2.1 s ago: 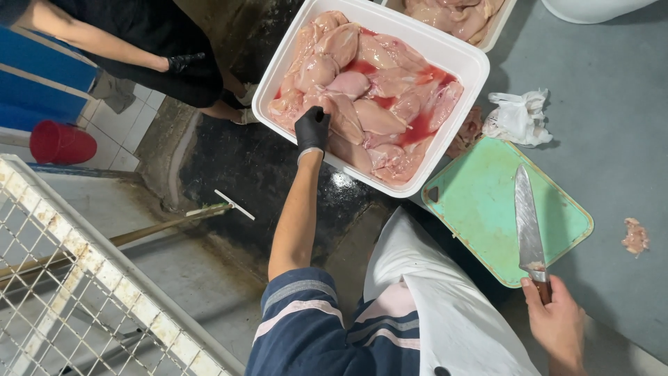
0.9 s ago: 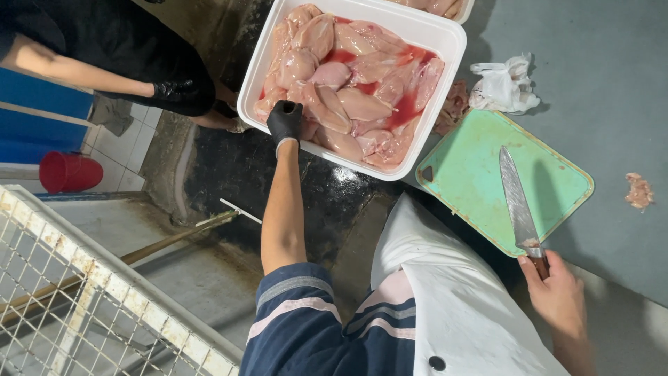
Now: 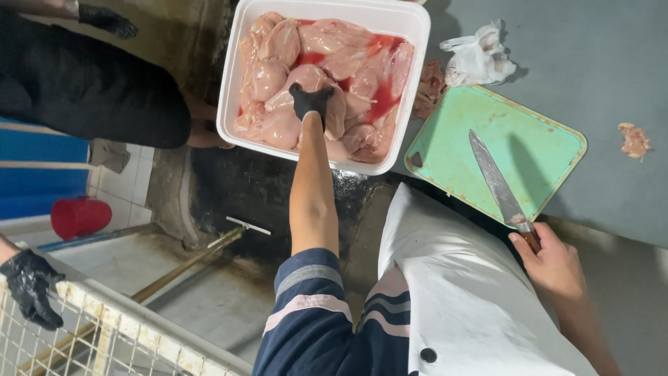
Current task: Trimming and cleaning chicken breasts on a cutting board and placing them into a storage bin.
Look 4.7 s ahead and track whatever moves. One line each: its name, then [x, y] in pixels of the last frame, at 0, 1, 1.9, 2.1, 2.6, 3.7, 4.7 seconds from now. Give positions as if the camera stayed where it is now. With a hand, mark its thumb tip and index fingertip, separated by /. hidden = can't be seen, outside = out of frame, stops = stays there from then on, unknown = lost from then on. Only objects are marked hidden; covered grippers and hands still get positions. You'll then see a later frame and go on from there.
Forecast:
large kitchen knife: [503, 191] [559, 205] [514, 183] [513, 183] [508, 180] [551, 210] [592, 223]
raw chicken breast: [330, 107] [500, 140] [499, 136] [499, 136] [499, 136] [501, 137] [515, 131]
left hand: [332, 87]/[295, 84] [482, 145]/[480, 136] [472, 138]/[469, 143] [470, 139]/[465, 145] [461, 144]/[457, 145] [475, 136]/[470, 136] [511, 141]/[518, 127]
right hand: [516, 235]/[525, 242] [563, 246]/[567, 257] [538, 222]/[540, 217] [540, 221]/[540, 219] [532, 231]/[528, 231] [552, 255]/[555, 255] [590, 263]/[588, 270]

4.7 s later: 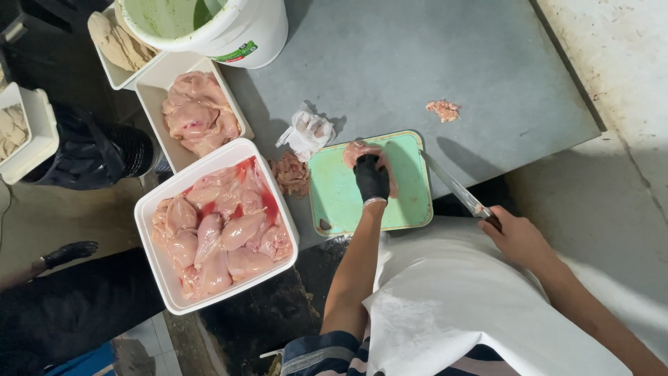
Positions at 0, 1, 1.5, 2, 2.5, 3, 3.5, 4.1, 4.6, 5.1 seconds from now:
large kitchen knife: [461, 192] [440, 191] [406, 199] [376, 190] [367, 201] [436, 218] [447, 186] [431, 182] [428, 188] [441, 208]
raw chicken breast: [371, 163] [367, 174] stops
small chicken slice: hidden hidden [347, 176] [352, 178] [350, 177] [352, 162] [407, 177] stops
left hand: [379, 167]/[376, 155] [362, 200]/[366, 175] [354, 180]/[347, 178] [360, 181]/[355, 181] [358, 178]/[356, 174] [364, 168]/[355, 161] [406, 182]/[401, 163] [417, 175]/[397, 160] [421, 178]/[397, 163] [416, 181]/[395, 164]
right hand: [482, 223]/[490, 227] [466, 218]/[471, 223] [431, 214]/[438, 219] [397, 197]/[409, 203] [388, 208]/[401, 210] [465, 234]/[483, 241] [473, 213]/[485, 218] [455, 204]/[467, 209] [451, 212]/[459, 213] [464, 225]/[473, 232]

